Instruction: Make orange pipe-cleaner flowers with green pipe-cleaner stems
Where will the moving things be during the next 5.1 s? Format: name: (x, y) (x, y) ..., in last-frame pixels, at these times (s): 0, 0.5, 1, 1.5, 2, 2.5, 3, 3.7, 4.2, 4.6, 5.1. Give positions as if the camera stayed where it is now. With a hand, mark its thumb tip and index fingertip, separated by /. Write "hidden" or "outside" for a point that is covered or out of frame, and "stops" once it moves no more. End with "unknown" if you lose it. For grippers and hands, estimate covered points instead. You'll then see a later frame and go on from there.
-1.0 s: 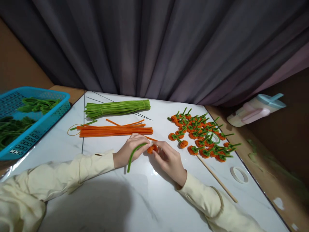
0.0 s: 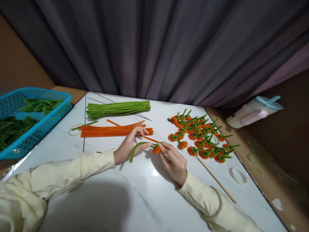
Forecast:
orange pipe-cleaner flower with green stem: (155, 149) (155, 147) (151, 146) (154, 147) (154, 148) (152, 150) (153, 154) (154, 156) (155, 148) stops
left hand: (150, 142)/(144, 138) (152, 148)/(154, 145) (153, 152)/(157, 147) (153, 153)/(157, 144) (154, 156)/(157, 148) (151, 151)/(152, 149) (151, 156)/(153, 156) (150, 163)/(155, 160) (154, 150)/(161, 146) (154, 154)/(158, 148) (154, 153)/(158, 147)
right hand: (162, 152)/(156, 147) (161, 151)/(156, 148) (164, 147)/(154, 141) (160, 150)/(157, 152) (160, 150)/(158, 153) (156, 150)/(155, 152) (154, 153)/(159, 157) (152, 154)/(156, 166) (157, 150)/(160, 161) (154, 149)/(158, 163) (155, 152)/(159, 164)

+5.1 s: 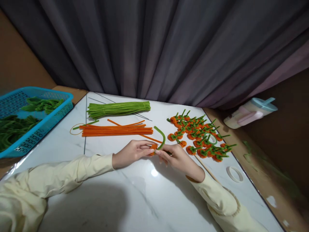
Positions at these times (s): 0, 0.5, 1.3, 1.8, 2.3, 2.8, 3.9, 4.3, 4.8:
orange pipe-cleaner flower with green stem: (154, 148) (154, 149) (154, 150) (155, 153) (155, 156) (155, 156) (155, 157) (153, 152) (155, 155)
left hand: (154, 151)/(158, 146) (155, 151)/(158, 148) (152, 153)/(157, 149) (156, 155)/(158, 154) (153, 157)/(158, 156) (153, 159)/(160, 156) (155, 161)/(160, 157) (153, 147)/(155, 146) (155, 152)/(152, 151)
right hand: (155, 151)/(159, 162) (156, 154)/(160, 164) (155, 151)/(155, 158) (158, 156)/(156, 161) (154, 159)/(154, 167) (154, 157)/(155, 162) (155, 159)/(159, 164) (161, 148)/(159, 148) (154, 159)/(153, 153)

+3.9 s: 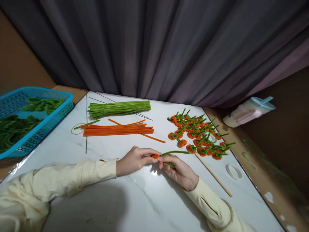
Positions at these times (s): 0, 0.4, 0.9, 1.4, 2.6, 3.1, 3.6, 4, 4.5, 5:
orange pipe-cleaner flower with green stem: (157, 156) (154, 151) (156, 154) (155, 154) (164, 164) (157, 154) (145, 154) (149, 155) (152, 156) (151, 151)
left hand: (157, 159)/(161, 155) (155, 146)/(156, 145) (157, 151)/(154, 150) (156, 149)/(155, 148) (163, 162)/(157, 164) (155, 151)/(159, 147) unknown
right hand: (157, 157)/(160, 162) (163, 147)/(161, 147) (155, 158)/(154, 152) (153, 159)/(155, 148) (154, 180)/(158, 147) (153, 155)/(152, 142) (153, 160)/(148, 143) (148, 160)/(147, 150) (146, 161)/(151, 152) (148, 159)/(155, 147)

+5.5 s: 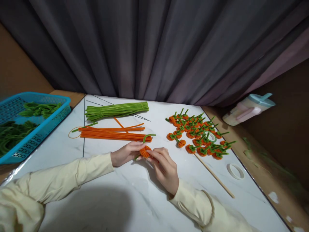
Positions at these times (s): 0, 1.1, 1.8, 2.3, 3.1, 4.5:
left hand: (147, 145)/(147, 153) (146, 146)/(147, 158) (150, 160)/(149, 159) (150, 160)/(149, 160) (150, 168)/(149, 165) (150, 147)/(146, 162)
right hand: (151, 158)/(147, 152) (150, 163)/(145, 154) (148, 161)/(146, 159) (149, 162)/(145, 160) (153, 168)/(145, 165) (149, 160)/(149, 157)

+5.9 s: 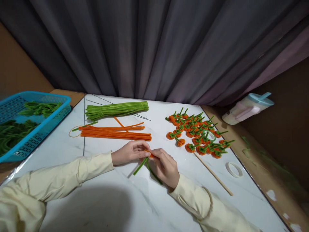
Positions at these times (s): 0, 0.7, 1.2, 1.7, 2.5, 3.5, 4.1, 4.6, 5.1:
orange pipe-cleaner flower with green stem: (150, 155) (151, 152) (148, 152) (146, 151) (148, 149) (152, 159) (153, 159) (161, 158) (159, 160)
left hand: (150, 153)/(149, 152) (150, 149)/(150, 152) (150, 146)/(147, 149) (149, 144)/(146, 144) (149, 144)/(147, 144) (152, 156)/(150, 159) (152, 152)/(149, 161) (150, 144)/(153, 155) (150, 145)/(152, 159)
right hand: (154, 158)/(148, 155) (153, 152)/(151, 150) (150, 147)/(149, 154) (152, 151)/(151, 148) (148, 154)/(151, 146) (140, 165)/(146, 135) (145, 160)/(143, 140) (154, 153)/(154, 158) (154, 155)/(153, 161)

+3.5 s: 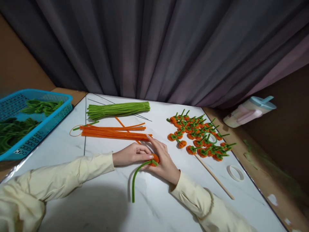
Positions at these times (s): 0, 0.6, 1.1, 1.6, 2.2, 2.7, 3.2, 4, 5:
orange pipe-cleaner flower with green stem: (154, 160) (155, 161) (163, 160) (161, 162) (155, 159) (152, 159) (153, 153) (156, 150) (154, 150)
left hand: (154, 157)/(152, 161) (153, 154)/(151, 162) (151, 146)/(154, 157) (151, 146)/(153, 160) (154, 159)/(157, 163) (150, 156)/(153, 159) (150, 149)/(156, 155) (148, 150)/(153, 143) (147, 154)/(154, 145)
right hand: (141, 166)/(148, 136) (146, 161)/(145, 141) (156, 155)/(156, 160) (156, 156)/(154, 162) (147, 157)/(155, 155) (147, 165)/(150, 158) (154, 156)/(151, 151) (159, 152)/(155, 143) (156, 156)/(163, 143)

